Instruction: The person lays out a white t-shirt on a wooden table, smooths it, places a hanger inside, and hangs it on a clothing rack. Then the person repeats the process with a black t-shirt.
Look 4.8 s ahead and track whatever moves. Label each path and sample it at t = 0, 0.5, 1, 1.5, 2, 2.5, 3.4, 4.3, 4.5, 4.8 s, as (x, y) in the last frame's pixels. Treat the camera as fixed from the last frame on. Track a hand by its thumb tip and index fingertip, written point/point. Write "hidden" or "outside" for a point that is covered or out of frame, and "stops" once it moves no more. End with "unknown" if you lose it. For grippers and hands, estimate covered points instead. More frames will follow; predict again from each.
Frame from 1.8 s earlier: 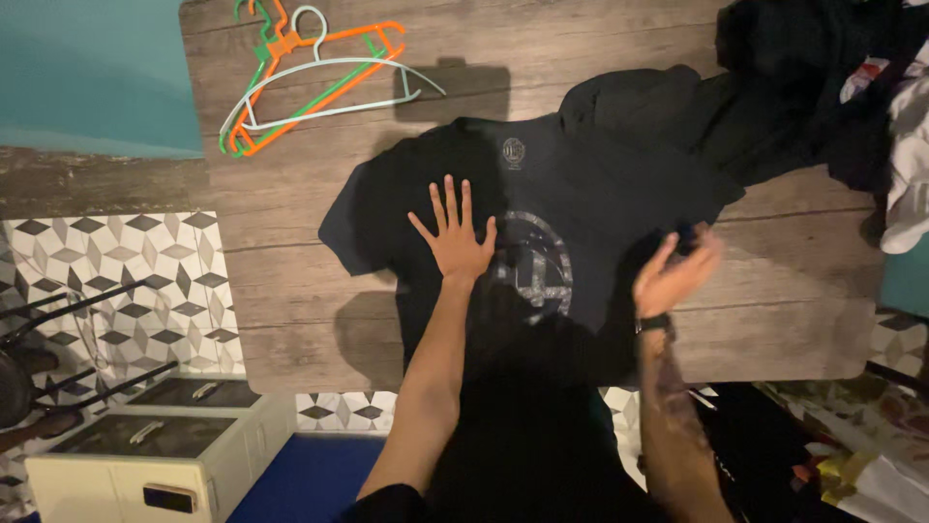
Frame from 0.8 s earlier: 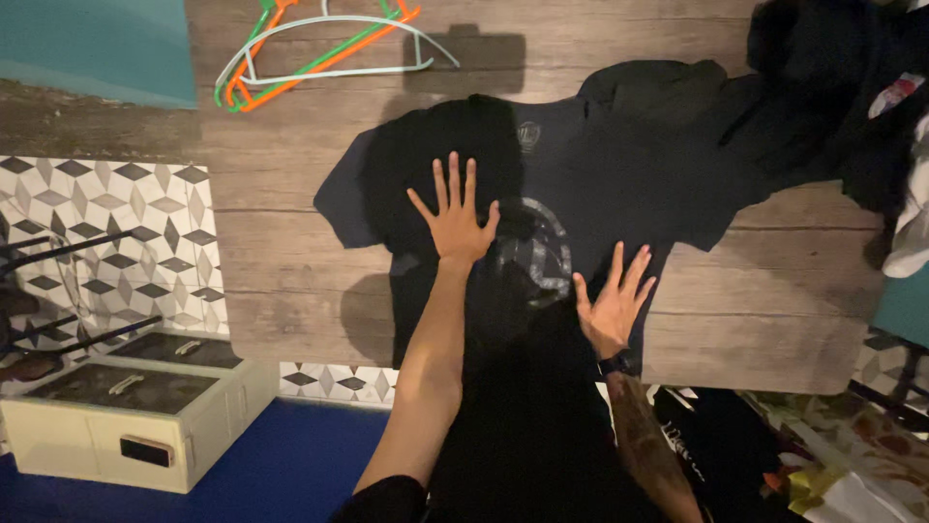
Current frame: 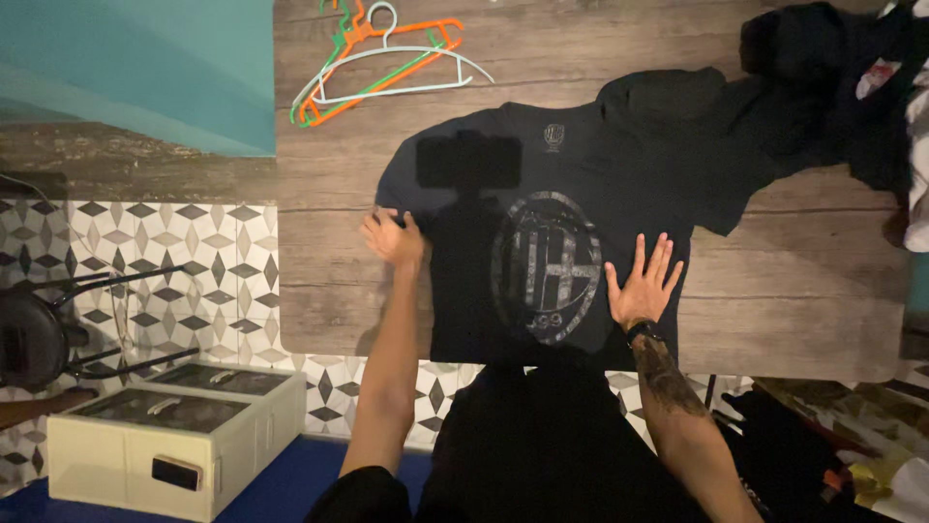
black t-shirt with oval crest: (552, 237) (556, 242) (553, 258) (560, 266) (558, 254) (563, 203) (497, 137) (513, 132) stops
white plastic hanger: (388, 62) (388, 62) (388, 62) (388, 62) (388, 62) (388, 62) (388, 62) outside outside outside
left hand: (409, 216)/(384, 216) (470, 261)/(439, 236) (470, 305)/(460, 273) (513, 334)/(496, 298) (512, 332)/(492, 300) (477, 279)/(448, 252) (417, 98)/(406, 70) outside outside (331, 43)/(329, 26)
right hand: (609, 265)/(644, 235) (618, 276)/(662, 249) (628, 313)/(662, 284) (632, 305)/(668, 272) (626, 343)/(657, 299) (634, 287)/(668, 251) (550, 193)/(588, 166) (557, 196)/(591, 167) (559, 198)/(592, 171) (562, 208)/(594, 181)

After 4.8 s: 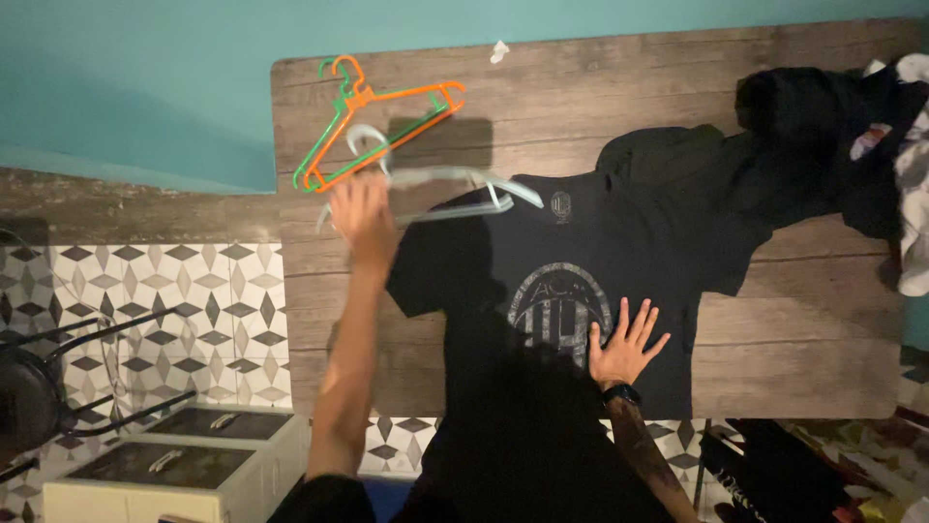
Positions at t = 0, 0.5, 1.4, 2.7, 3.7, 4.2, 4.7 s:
black t-shirt with oval crest: (563, 295) (563, 295) (563, 295) (529, 289) (539, 295) (542, 294) (556, 287)
white plastic hanger: (399, 185) (527, 332) (578, 377) (669, 293) (608, 213) (611, 217) (586, 185)
left hand: (381, 185)/(381, 173) (508, 316)/(513, 308) (577, 343)/(589, 336) (561, 232)/(565, 211) (591, 243)/(590, 225) (575, 247)/(586, 234) (616, 259)/(624, 220)
right hand: (595, 322)/(626, 297) (640, 308)/(635, 295) (597, 347)/(600, 327) (738, 275)/(728, 264) (695, 186)/(682, 171) (687, 183)/(672, 171) (657, 142)/(642, 131)

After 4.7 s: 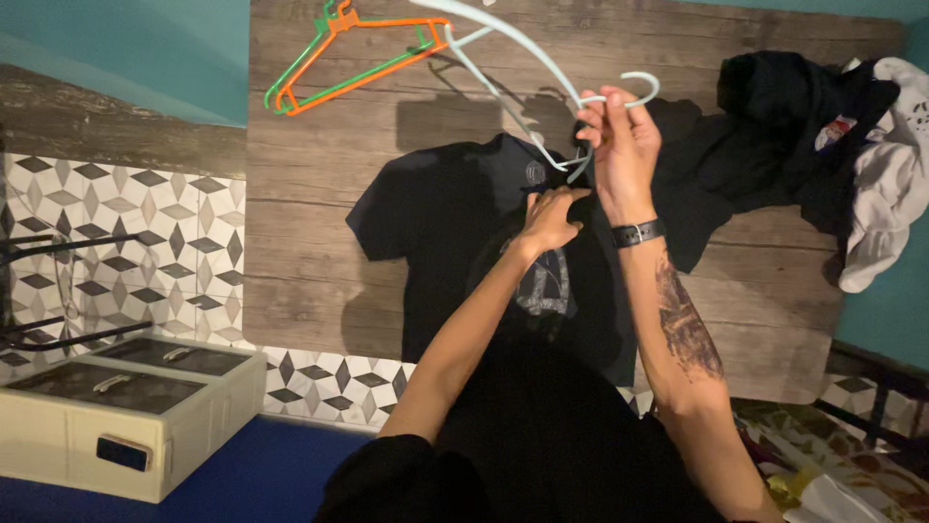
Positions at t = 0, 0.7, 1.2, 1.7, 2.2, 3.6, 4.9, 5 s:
black t-shirt with oval crest: (525, 259) (529, 264) (530, 269) (527, 270) (525, 267) (521, 275) (508, 287) (502, 286)
white plastic hanger: (566, 110) (548, 151) (572, 177) (582, 182) (590, 178) (566, 154) (574, 78) (574, 78)
left hand: (581, 227)/(587, 190) (596, 222)/(590, 202) (582, 227)/(583, 193) (522, 215)/(508, 221) (479, 197)/(480, 185) (507, 167)/(495, 145) (452, 256)/(417, 226) (437, 253)/(398, 220)
right hand: (618, 97)/(604, 90) (564, 127)/(556, 126) (583, 154)/(581, 157) (608, 162)/(603, 163) (599, 172)/(613, 157) (570, 148)/(585, 120) (594, 281)/(636, 256) (592, 280)/(639, 257)

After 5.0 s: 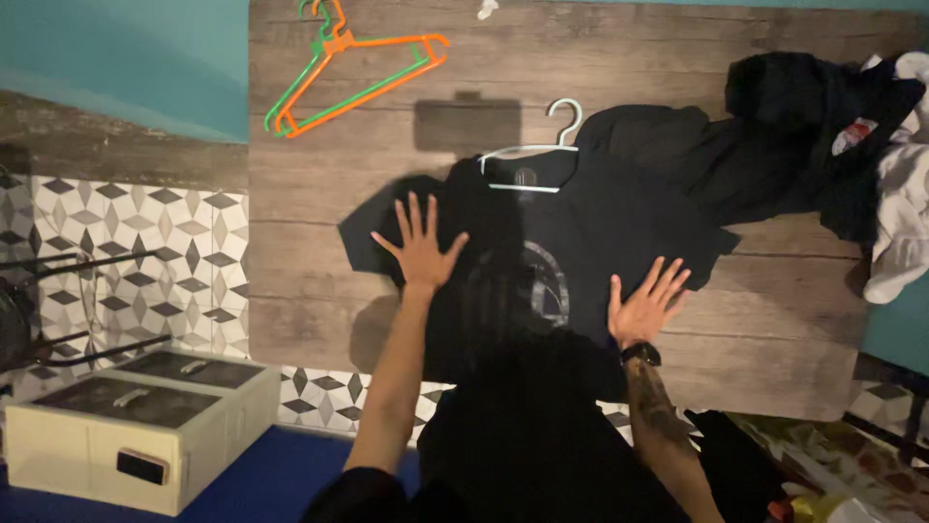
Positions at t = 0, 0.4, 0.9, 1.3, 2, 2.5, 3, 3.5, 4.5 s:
black t-shirt with oval crest: (523, 273) (529, 249) (546, 218) (554, 212) (571, 201) (588, 195) (597, 199) (594, 197) (590, 191)
white plastic hanger: (557, 153) (557, 153) (557, 153) (557, 153) (557, 153) (557, 153) (557, 153) (557, 153) (641, 53)
left hand: (462, 234)/(428, 197) (488, 217)/(457, 180) (472, 208)/(450, 174) (494, 149)/(462, 127) (577, 132)/(540, 104) (587, 129)/(553, 96) (595, 127)/(561, 94) (592, 127)/(563, 92) (542, 72)/(529, 44)
right hand: (614, 277)/(664, 259) (616, 231)/(666, 203) (639, 184)/(669, 149) (644, 165)/(671, 126) (666, 153)/(695, 117) (801, 184)/(840, 165) (755, 113)/(759, 105) (681, 187)/(717, 155) (680, 183)/(715, 152)

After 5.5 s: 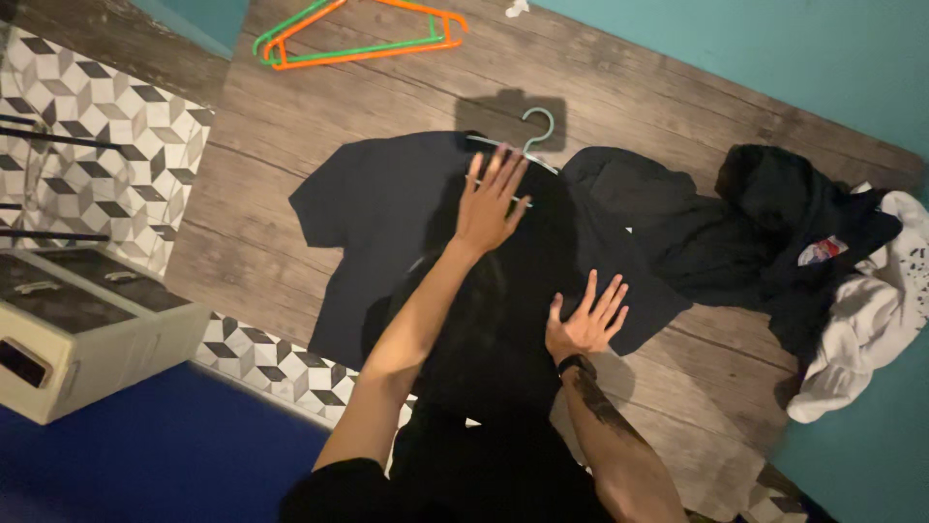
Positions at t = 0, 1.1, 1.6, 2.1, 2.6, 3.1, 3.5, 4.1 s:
black t-shirt with oval crest: (479, 269) (437, 295) (430, 307) (421, 308) (435, 302) (414, 302) (425, 300) (423, 312)
left hand: (525, 199)/(523, 157) (433, 224)/(407, 178) (429, 237)/(406, 191) (341, 224)/(336, 184) (399, 334)/(388, 295) (318, 319)/(308, 286) (329, 277)/(303, 263) (330, 256)/(307, 256)
right hand: (560, 293)/(596, 268) (566, 325)/(618, 319) (503, 304)/(550, 293) (504, 306)/(551, 297) (471, 348)/(516, 327) (480, 359)/(501, 332) (484, 350)/(508, 326) (474, 360)/(499, 335)

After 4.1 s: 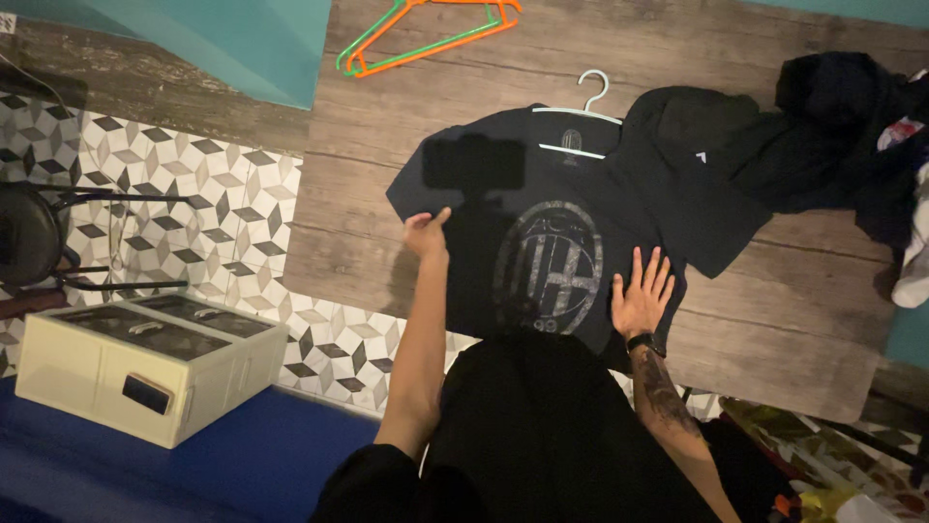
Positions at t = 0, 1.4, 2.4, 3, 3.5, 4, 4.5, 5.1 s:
black t-shirt with oval crest: (555, 240) (562, 228) (532, 336) (561, 317) (607, 300) (832, 456) outside (920, 514)
white plastic hanger: (584, 119) (589, 118) (550, 280) (607, 281) (696, 309) (924, 486) outside outside
left hand: (449, 205)/(427, 208) (496, 190)/(472, 157) (472, 276)/(451, 252) (487, 294)/(467, 266) (517, 289)/(500, 254) (603, 288)/(601, 242) (902, 435)/outside (916, 394)/outside
right hand: (617, 275)/(639, 246) (630, 130)/(640, 114) (600, 315)/(608, 303) (673, 319)/(681, 309) (764, 369)/(784, 358) outside outside outside

